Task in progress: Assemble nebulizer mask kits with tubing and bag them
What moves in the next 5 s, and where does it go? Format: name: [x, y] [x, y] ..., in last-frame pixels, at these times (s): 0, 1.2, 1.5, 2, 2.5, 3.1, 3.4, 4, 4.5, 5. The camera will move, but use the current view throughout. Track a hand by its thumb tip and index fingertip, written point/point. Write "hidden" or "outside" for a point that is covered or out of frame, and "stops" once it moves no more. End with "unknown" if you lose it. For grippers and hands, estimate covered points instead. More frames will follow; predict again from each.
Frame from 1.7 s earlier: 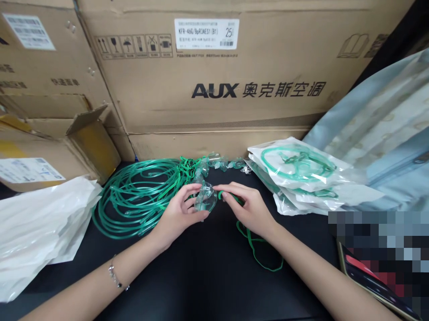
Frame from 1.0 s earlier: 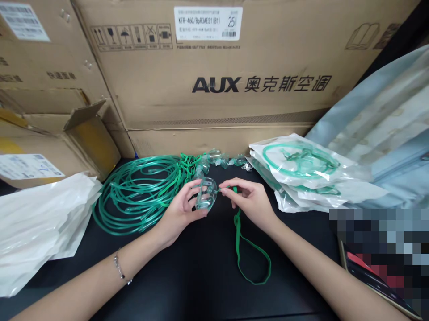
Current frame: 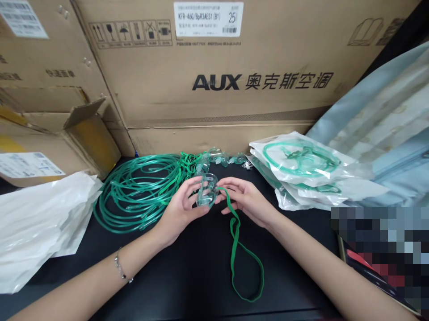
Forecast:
clear nebulizer mask: [207, 191] [208, 190] [209, 191] [213, 196] [211, 193] [224, 181] [226, 183] [230, 180] [224, 189] [222, 193]
green elastic strap: [237, 244] [229, 233] [228, 231] [227, 232] [227, 219] [230, 214] [228, 207] [228, 203] [225, 206] [223, 208]
left hand: [211, 208]/[204, 178] [211, 207]/[205, 177] [212, 208]/[207, 179] [215, 214]/[211, 185] [212, 210]/[208, 184] [220, 221]/[223, 209] [225, 236]/[224, 230] [244, 229]/[241, 230] [208, 198]/[213, 197] [212, 196]/[211, 198]
right hand: [220, 188]/[219, 186] [228, 178]/[219, 178] [224, 186]/[218, 186] [224, 187]/[223, 186] [227, 182]/[224, 188] [230, 178]/[233, 180] [232, 176]/[240, 181] [237, 173]/[244, 179] [226, 181]/[233, 187] [224, 182]/[229, 189]

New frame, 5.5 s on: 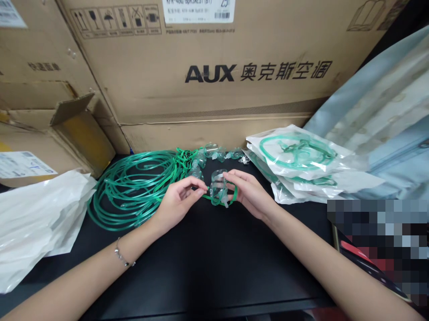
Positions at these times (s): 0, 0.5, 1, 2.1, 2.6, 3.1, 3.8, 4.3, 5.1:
clear nebulizer mask: [219, 188] [219, 187] [219, 188] [214, 189] [214, 189] [216, 189] [217, 190] [213, 196] [210, 202]
green elastic strap: [219, 202] [218, 204] [224, 200] [222, 201] [222, 202] [216, 202] [205, 205] [199, 208] [194, 209]
left hand: [206, 189]/[206, 192] [207, 189]/[208, 187] [206, 192]/[202, 188] [203, 198]/[202, 195] [202, 199]/[201, 194] [211, 193]/[207, 199] [206, 196]/[207, 201] [201, 190]/[203, 193] [187, 184]/[191, 187]
right hand: [222, 173]/[226, 181] [222, 173]/[226, 181] [221, 174]/[227, 182] [215, 183]/[225, 187] [214, 184]/[223, 188] [219, 179]/[227, 184] [221, 179]/[227, 186] [217, 185]/[226, 191] [216, 189]/[223, 197]

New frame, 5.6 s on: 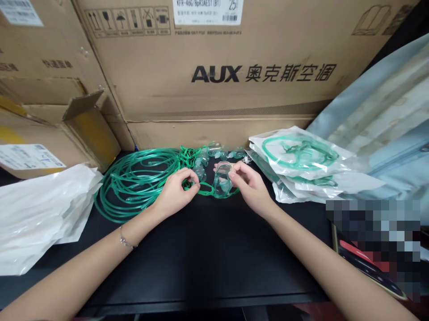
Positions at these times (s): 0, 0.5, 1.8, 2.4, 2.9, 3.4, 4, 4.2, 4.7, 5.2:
clear nebulizer mask: [223, 179] [223, 180] [225, 178] [212, 183] [211, 184] stops
green elastic strap: [207, 192] [211, 194] [219, 195] [215, 216] [204, 214] [200, 223] [199, 238] [199, 240] [203, 242] [201, 233]
left hand: [198, 183]/[198, 184] [214, 195]/[213, 194] [212, 188]/[214, 187] [208, 186]/[208, 182] [204, 188]/[203, 192] [202, 190]/[196, 188] [202, 194]/[209, 186] [207, 191]/[210, 185] [210, 192]/[210, 184] [209, 195]/[209, 181]
right hand: [227, 172]/[234, 180] [227, 172]/[232, 180] [230, 168]/[235, 178] [219, 178]/[222, 181] [214, 187]/[213, 176] [217, 193]/[206, 178] [218, 190]/[209, 184] [213, 190]/[208, 184] [212, 194]/[207, 184] [213, 200]/[208, 175]

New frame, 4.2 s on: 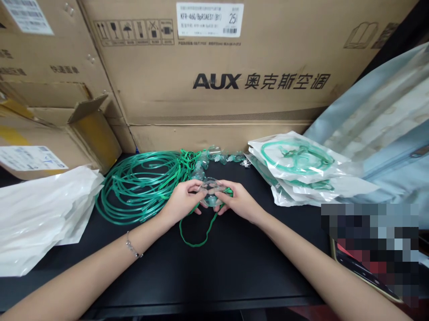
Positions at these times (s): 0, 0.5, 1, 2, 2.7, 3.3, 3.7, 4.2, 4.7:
green elastic strap: [199, 243] [203, 244] [201, 235] [206, 223] stops
green translucent tubing: hidden hidden hidden hidden hidden hidden hidden [150, 158] [138, 117]
left hand: [208, 193]/[210, 188] [210, 194]/[211, 187] [209, 198]/[209, 184] [192, 231]/[196, 203] [189, 236]/[196, 209] [186, 230]/[192, 212] [169, 174]/[170, 174] [157, 159]/[157, 162] [134, 136]/[137, 136]
right hand: [213, 193]/[208, 186] [212, 197]/[207, 186] [213, 202]/[208, 178] [232, 221]/[234, 193] unknown

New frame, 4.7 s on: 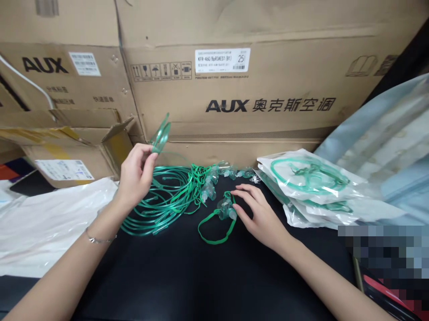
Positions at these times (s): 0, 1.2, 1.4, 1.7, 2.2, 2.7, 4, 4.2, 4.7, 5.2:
green translucent tubing: [160, 139] [224, 175] [226, 177] [228, 177] [232, 178] [256, 189] [270, 194] [272, 195] [271, 223] [261, 262]
left hand: [155, 155]/[157, 155] [187, 188]/[201, 185] [182, 186]/[195, 185] [177, 174]/[176, 159] [171, 176]/[172, 167] [138, 172]/[142, 173] [169, 192]/[174, 188] [197, 199]/[204, 198] [198, 213]/[208, 213] [200, 221]/[212, 221]
right hand: [236, 205]/[230, 194] [238, 160]/[215, 157] [242, 158]/[215, 157] [242, 159]/[214, 164] [243, 161]/[229, 177] [261, 163]/[234, 171] [267, 170]/[253, 181] [265, 167]/[253, 181] [267, 200]/[253, 208] [310, 242]/[323, 254]

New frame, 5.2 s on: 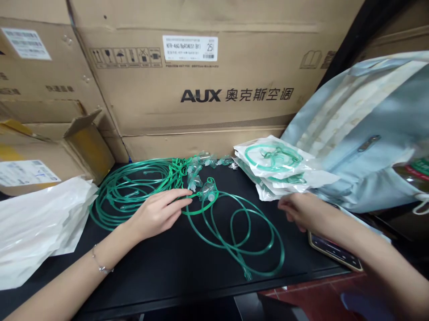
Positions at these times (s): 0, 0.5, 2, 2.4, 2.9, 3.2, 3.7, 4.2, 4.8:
clear nebulizer mask: [209, 192] [209, 192] [185, 176] [184, 181] [178, 185] [180, 187] [181, 188] [183, 191] [184, 191]
green elastic strap: [199, 210] [199, 210] [182, 196] [184, 204] [188, 210] [193, 203] [196, 204] stops
green translucent tubing: [238, 234] [238, 240] [234, 233] [236, 237] [237, 241] [237, 241] [237, 241] [238, 243] [241, 247]
left hand: [181, 205]/[192, 203] [199, 211]/[205, 211] [190, 187]/[183, 185] [187, 184]/[174, 163] [190, 187]/[172, 180] [191, 187]/[176, 182] [193, 187]/[175, 185] [194, 189]/[178, 189] [195, 189]/[180, 189]
right hand: [275, 210]/[284, 217] [211, 176]/[204, 179] [208, 181]/[200, 185] [207, 188]/[204, 199] [200, 196]/[207, 206] stops

